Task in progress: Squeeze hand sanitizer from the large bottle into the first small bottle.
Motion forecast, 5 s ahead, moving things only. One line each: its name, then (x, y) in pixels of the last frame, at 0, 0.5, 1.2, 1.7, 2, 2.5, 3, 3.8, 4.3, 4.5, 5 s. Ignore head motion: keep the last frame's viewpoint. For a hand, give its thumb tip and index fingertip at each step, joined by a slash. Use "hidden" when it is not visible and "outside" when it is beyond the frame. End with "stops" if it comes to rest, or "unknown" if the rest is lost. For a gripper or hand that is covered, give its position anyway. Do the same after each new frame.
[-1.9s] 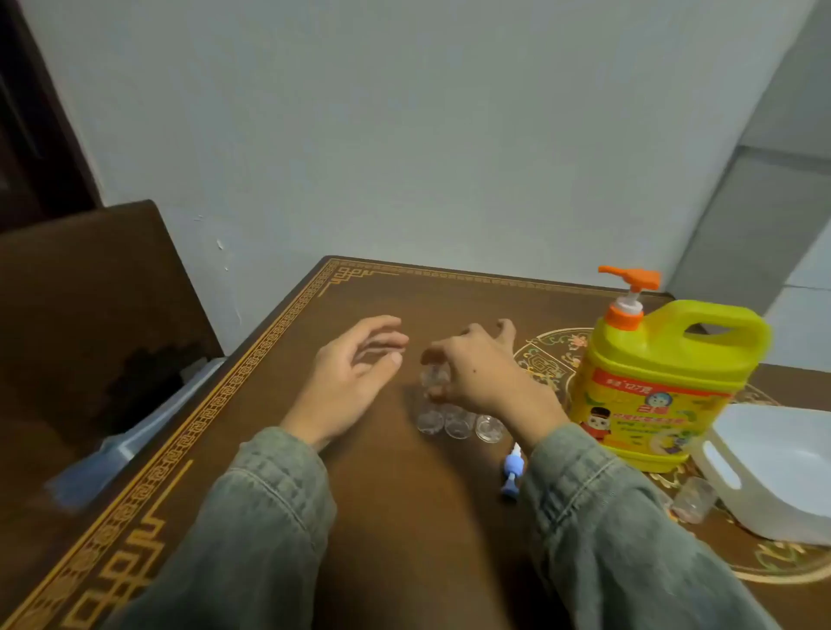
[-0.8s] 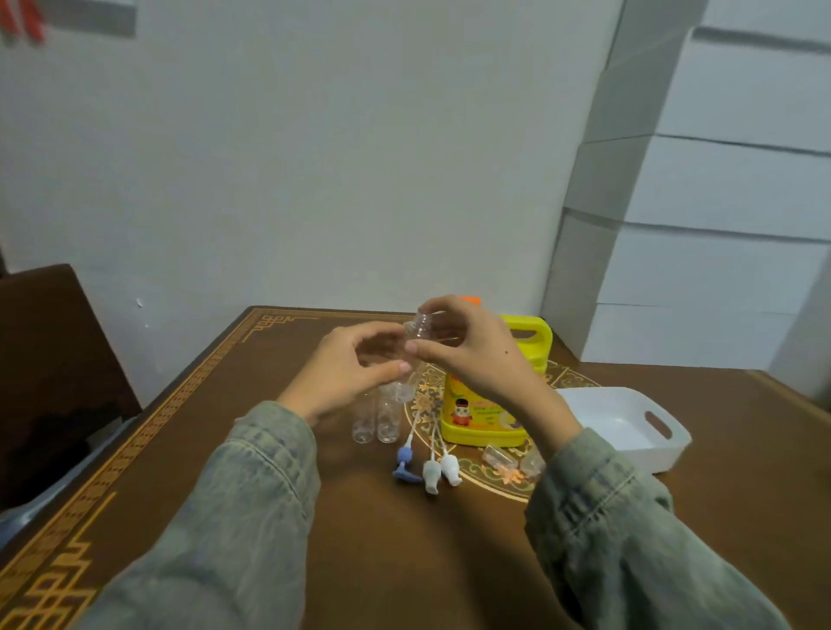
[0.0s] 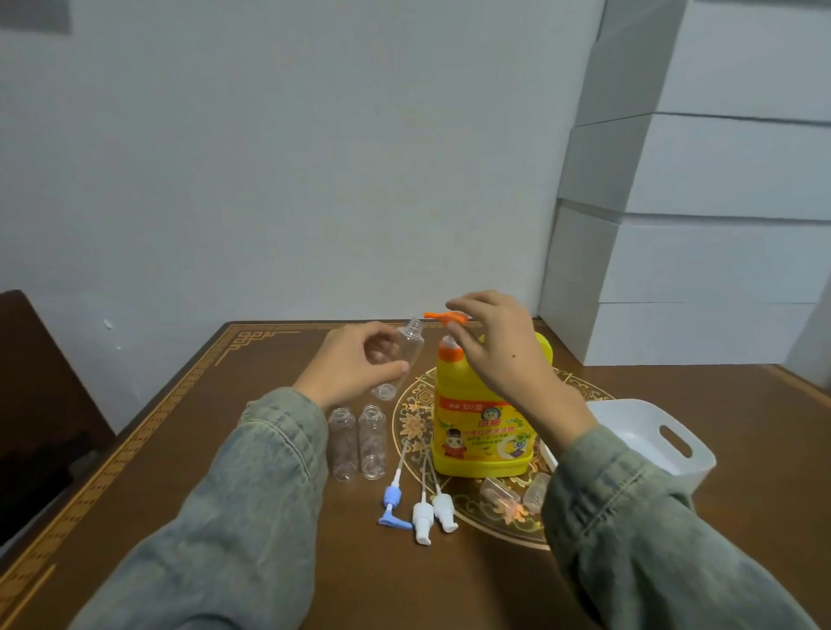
small clear plastic bottle: (400, 359) (400, 355) (403, 352) (402, 343) (405, 348) stops
left hand: (409, 366)/(403, 335) (408, 360)/(405, 332) (413, 356)/(410, 330) (409, 348)/(412, 321) (409, 355)/(413, 328) (408, 357)/(413, 330) (409, 355)/(412, 331) (408, 348)/(412, 324) (405, 359)/(411, 332) stops
right hand: (450, 324)/(449, 307) (450, 325)/(447, 319) (462, 329)/(448, 319) (456, 336)/(446, 324) (465, 345)/(447, 335) (464, 352)/(450, 341) (464, 352)/(451, 341) (454, 342)/(446, 331) (451, 336)/(454, 343) (451, 310)/(457, 324) (449, 315)/(459, 330)

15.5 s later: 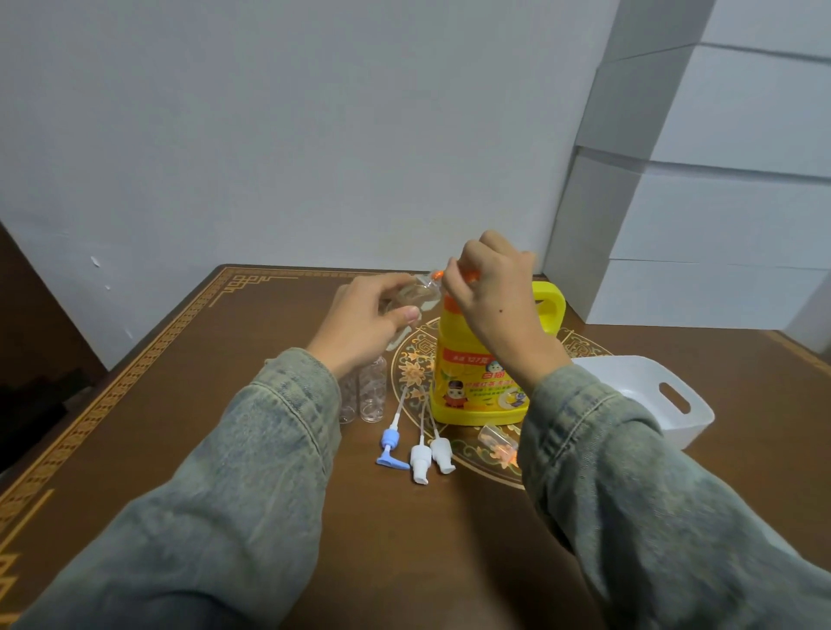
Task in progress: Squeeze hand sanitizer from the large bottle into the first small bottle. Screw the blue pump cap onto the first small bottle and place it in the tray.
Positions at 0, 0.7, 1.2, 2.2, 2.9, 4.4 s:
small clear plastic bottle: (414, 304) (418, 312) (425, 314) (424, 315) (397, 306) (340, 421)
left hand: (417, 309)/(413, 274) (421, 315)/(422, 287) (428, 317)/(430, 287) (426, 319)/(429, 289) (396, 309)/(398, 279) (342, 427)/(342, 393)
right hand: (457, 260)/(468, 283) (461, 261)/(457, 271) (467, 270)/(457, 261) (475, 273)/(460, 259) (456, 266)/(438, 250) (383, 432)/(371, 428)

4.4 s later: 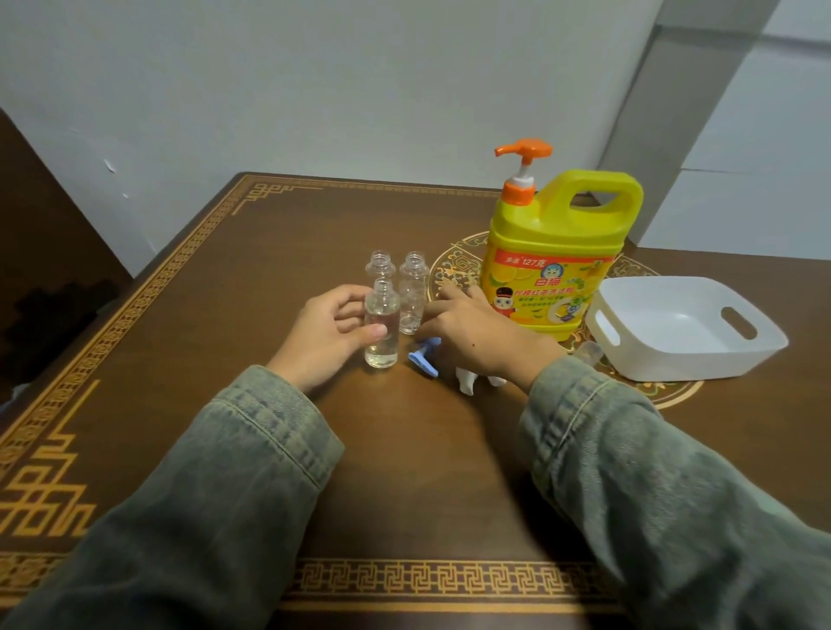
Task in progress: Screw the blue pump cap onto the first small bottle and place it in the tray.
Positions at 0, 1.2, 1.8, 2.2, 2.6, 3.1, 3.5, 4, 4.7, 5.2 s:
small clear plastic bottle: (382, 326) (445, 322) (450, 315) (449, 313) (449, 316) (454, 316) (461, 316) (464, 320) (470, 313) (469, 313)
blue pump cap: (426, 352) (540, 150) (496, 214) (478, 239) (475, 246) (475, 248) (486, 246) (490, 252) (495, 241) (496, 237)
left hand: (384, 332)/(385, 297) (453, 330)/(459, 289) (456, 322)/(460, 281) (456, 317)/(460, 279) (456, 320)/(457, 279) (457, 318)/(459, 281) (463, 320)/(466, 279) (467, 325)/(469, 290) (479, 315)/(480, 278) (479, 316)/(488, 281)
right hand: (424, 342)/(410, 338) (532, 155)/(523, 147) (492, 225)/(481, 209) (479, 251)/(467, 233) (463, 260)/(466, 247) (469, 251)/(482, 195) (470, 267)/(517, 176) (482, 264)/(467, 250) (481, 258)/(480, 238) (481, 250)/(484, 228)

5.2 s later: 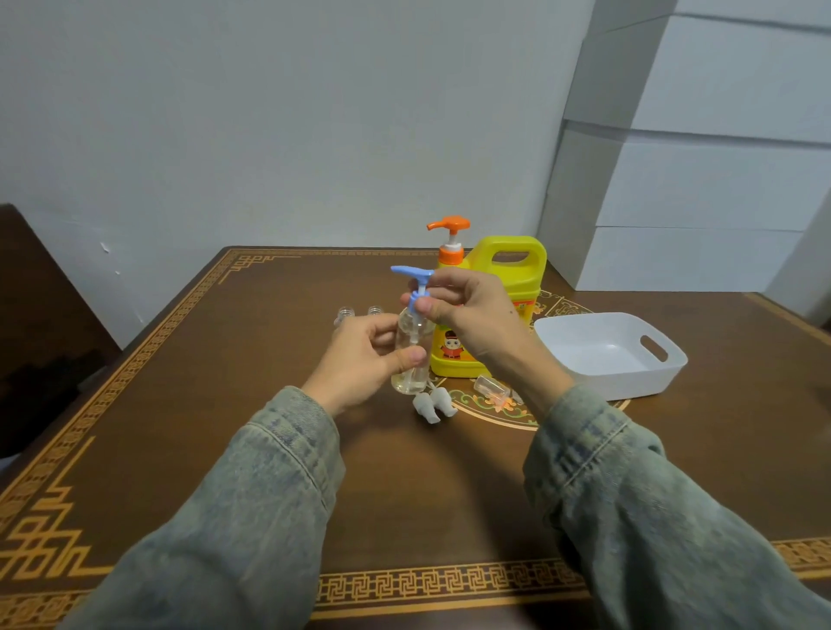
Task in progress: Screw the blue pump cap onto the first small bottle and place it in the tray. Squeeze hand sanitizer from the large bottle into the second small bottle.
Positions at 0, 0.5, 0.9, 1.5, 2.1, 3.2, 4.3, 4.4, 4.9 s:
small clear plastic bottle: (413, 351) (416, 349) (427, 352) (437, 328) (592, 320) (557, 335) (542, 331) stops
blue pump cap: (419, 291) (426, 293) (427, 292) (442, 266) (599, 273) (560, 303) (550, 301) stops
left hand: (420, 352)/(426, 325) (425, 356)/(431, 331) (429, 352)/(434, 328) (438, 327)/(444, 303) (500, 319)/(510, 303) (476, 327)/(485, 312) (328, 345)/(326, 318) (335, 354)/(324, 318) (345, 342)/(336, 314)
right hand: (416, 301)/(416, 285) (422, 306)/(423, 289) (436, 294)/(428, 286) (439, 334)/(440, 304) (581, 326)/(585, 308) (546, 339)/(554, 313) (368, 349)/(368, 320) (364, 348)/(362, 321) (357, 337)/(350, 321)

